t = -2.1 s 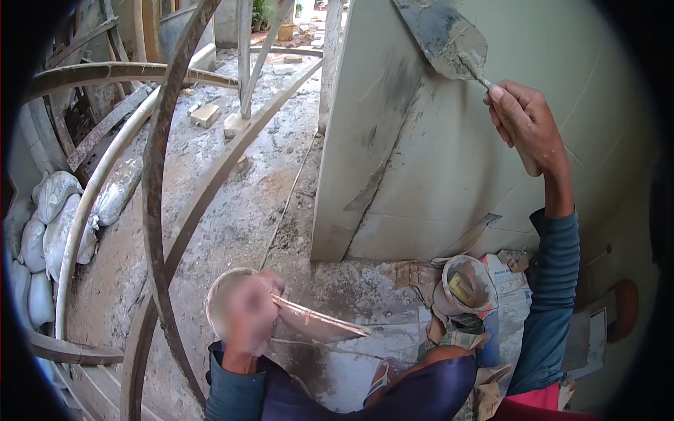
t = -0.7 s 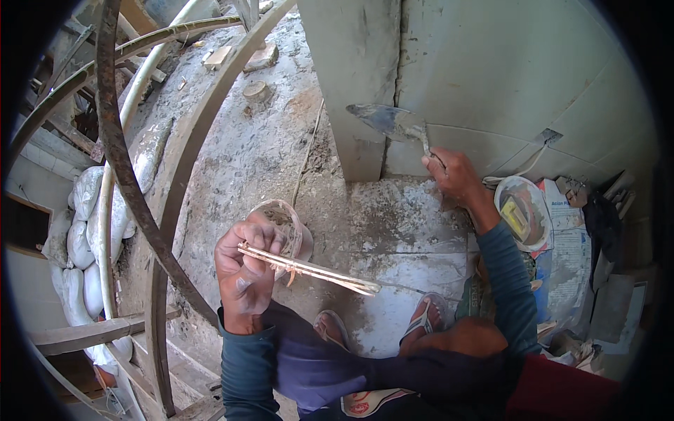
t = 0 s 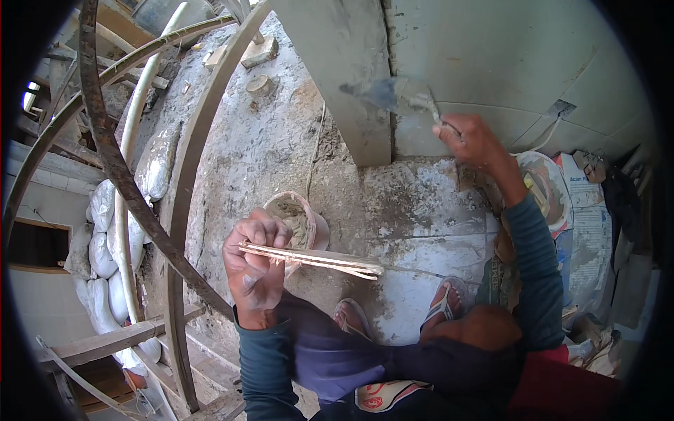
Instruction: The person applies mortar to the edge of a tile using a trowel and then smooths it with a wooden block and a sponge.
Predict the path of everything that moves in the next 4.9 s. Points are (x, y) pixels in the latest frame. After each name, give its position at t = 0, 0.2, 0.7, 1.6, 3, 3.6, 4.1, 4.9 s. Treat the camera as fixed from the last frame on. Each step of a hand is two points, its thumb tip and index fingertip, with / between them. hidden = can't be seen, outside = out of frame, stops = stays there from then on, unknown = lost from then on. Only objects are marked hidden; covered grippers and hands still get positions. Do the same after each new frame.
pointed metal trowel with wooden handle: (412, 98) (402, 153) (407, 79) (440, 117) (420, 50) (411, 155) (406, 173) (407, 156)
flat plywood mortar board: (313, 261) (312, 263) (319, 256) (329, 249) (302, 260) (286, 272) (285, 262) (304, 257)
left hand: (265, 266)/(255, 243) (267, 268)/(254, 243) (271, 263)/(259, 236) (255, 259)/(239, 232) (241, 269)/(244, 242) (232, 281)/(225, 253) (235, 270)/(225, 244) (232, 265)/(225, 244)
right hand: (439, 128)/(446, 125) (422, 169)/(429, 166) (441, 122)/(447, 117) (463, 158)/(460, 172) (471, 50)/(446, 78) (442, 153)/(427, 169) (432, 173)/(421, 188) (442, 151)/(431, 170)

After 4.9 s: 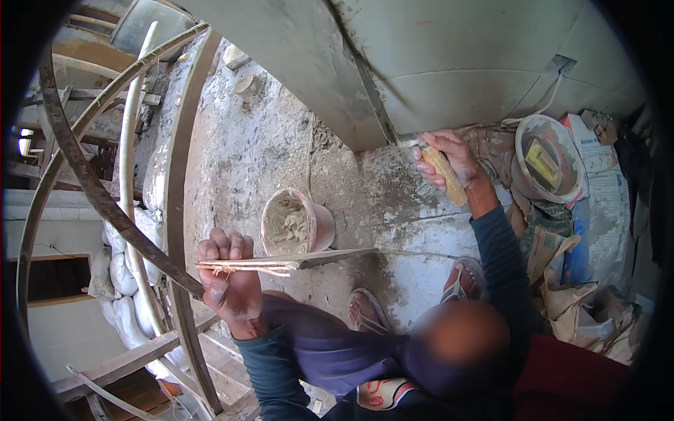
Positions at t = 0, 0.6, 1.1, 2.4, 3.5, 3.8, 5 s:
pointed metal trowel with wooden handle: (394, 138) (404, 160) (387, 132) (383, 115) (411, 49) (397, 76) (412, 115)
flat plywood mortar board: (290, 262) (292, 255) (289, 257) (284, 260) (273, 272) (272, 270) (284, 270)
left hand: (216, 279)/(212, 258) (212, 275)/(213, 254) (213, 277)/(208, 257) (229, 278)/(220, 254) (214, 286)/(222, 262) (218, 285)/(223, 266) (224, 290)/(215, 260)
right hand: (432, 127)/(423, 150) (435, 157)/(428, 175) (426, 132)/(419, 154) (424, 108)/(414, 130) (445, 83)/(439, 86) (433, 102)/(434, 111) (435, 139)/(440, 129)

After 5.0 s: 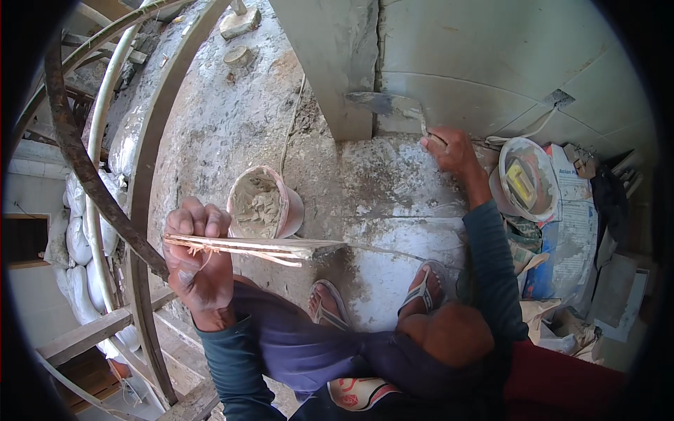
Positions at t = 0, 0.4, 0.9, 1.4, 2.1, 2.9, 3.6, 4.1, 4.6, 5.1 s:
pointed metal trowel with wooden handle: (405, 113) (406, 119) (403, 107) (403, 104) (415, 33) (388, 138) (382, 144) (390, 107) (388, 135) (404, 121)
flat plywood mortar board: (263, 248) (262, 248) (259, 250) (260, 248) (263, 250) (275, 242) (265, 248) (266, 245) (273, 245) (276, 240)
right hand: (424, 139)/(430, 131) (425, 142)/(430, 134) (429, 127)/(437, 120) (424, 128)/(431, 122) (446, 80)/(451, 73) (403, 155)/(409, 152) (396, 162)/(399, 156) (408, 138)/(414, 130) (407, 152)/(412, 146) (422, 146)/(428, 137)

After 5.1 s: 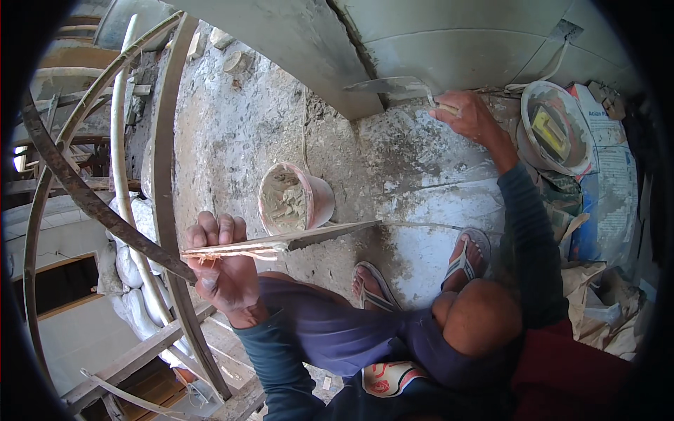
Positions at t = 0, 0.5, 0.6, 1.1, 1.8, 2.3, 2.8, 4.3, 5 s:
pointed metal trowel with wooden handle: (409, 87) (408, 104) (405, 98) (420, 99) (387, 143) (376, 126) (362, 96) (403, 104) (388, 81)
flat plywood mortar board: (282, 243) (286, 240) (286, 240) (282, 242) (286, 224) (288, 223) (287, 226) (293, 224) (287, 230)
left hand: (202, 272)/(199, 245) (201, 270)/(201, 246) (200, 269)/(202, 246) (197, 269)/(197, 247) (194, 256)/(192, 223) (202, 257)/(200, 230) (205, 257)/(199, 229) (198, 257)/(198, 229) (214, 256)/(207, 231)
right hand: (433, 109)/(439, 99) (429, 118)/(434, 110) (429, 113)/(434, 107) (448, 130)/(450, 137) (412, 146)/(403, 163) (417, 132)/(403, 155) (410, 102)/(402, 128) (427, 125)/(432, 114) (426, 96)/(429, 83)

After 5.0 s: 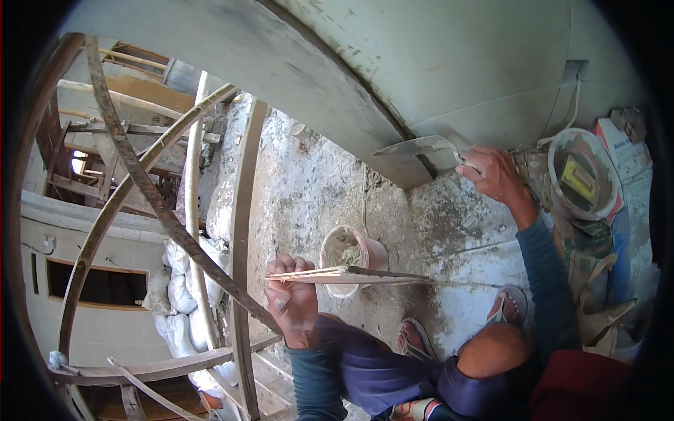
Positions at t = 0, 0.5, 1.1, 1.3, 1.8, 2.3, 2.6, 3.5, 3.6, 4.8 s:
pointed metal trowel with wooden handle: (435, 153) (410, 67) (413, 142) (419, 107) (416, 142) (447, 183) (448, 85) (416, 86) (411, 93) (385, 109)
left hand: (284, 288)/(280, 270) (283, 285)/(286, 270) (284, 290)/(285, 275) (288, 289)/(289, 274) stops
right hand: (467, 165)/(470, 152) (457, 110)/(460, 97) (449, 161)/(455, 154) (465, 128)/(456, 147) (448, 132)/(443, 157) (475, 180)/(468, 198) (475, 131)/(468, 128) (451, 120)/(445, 116) (445, 126)/(440, 124) (426, 129)/(421, 142)

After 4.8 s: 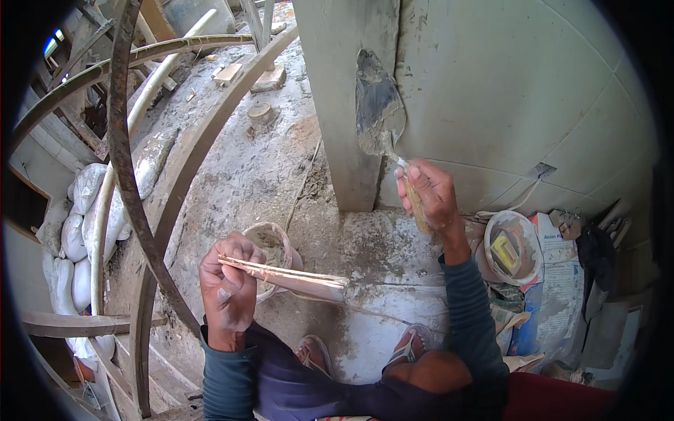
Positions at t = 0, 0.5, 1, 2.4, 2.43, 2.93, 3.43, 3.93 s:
pointed metal trowel with wooden handle: (383, 133) (384, 138) (368, 166) (372, 173) (368, 172) (418, 24) outside outside
flat plywood mortar board: (290, 279) (288, 281) (289, 279) (291, 268) (290, 269) (316, 273) (336, 258) (330, 248)
left hand: (236, 275)/(233, 260) (235, 276)/(231, 259) (233, 276)/(229, 259) (229, 268)/(224, 248) (227, 266)/(224, 249) (255, 236)/(264, 224) (287, 214)/(290, 206) (276, 213)/(278, 210)
right hand: (413, 165)/(398, 173) (417, 170)/(400, 181) (402, 188)/(390, 200) (402, 190)/(393, 203) (401, 189)/(392, 203) (450, 103)/(438, 119) outside/(470, 19) outside/(504, 7)

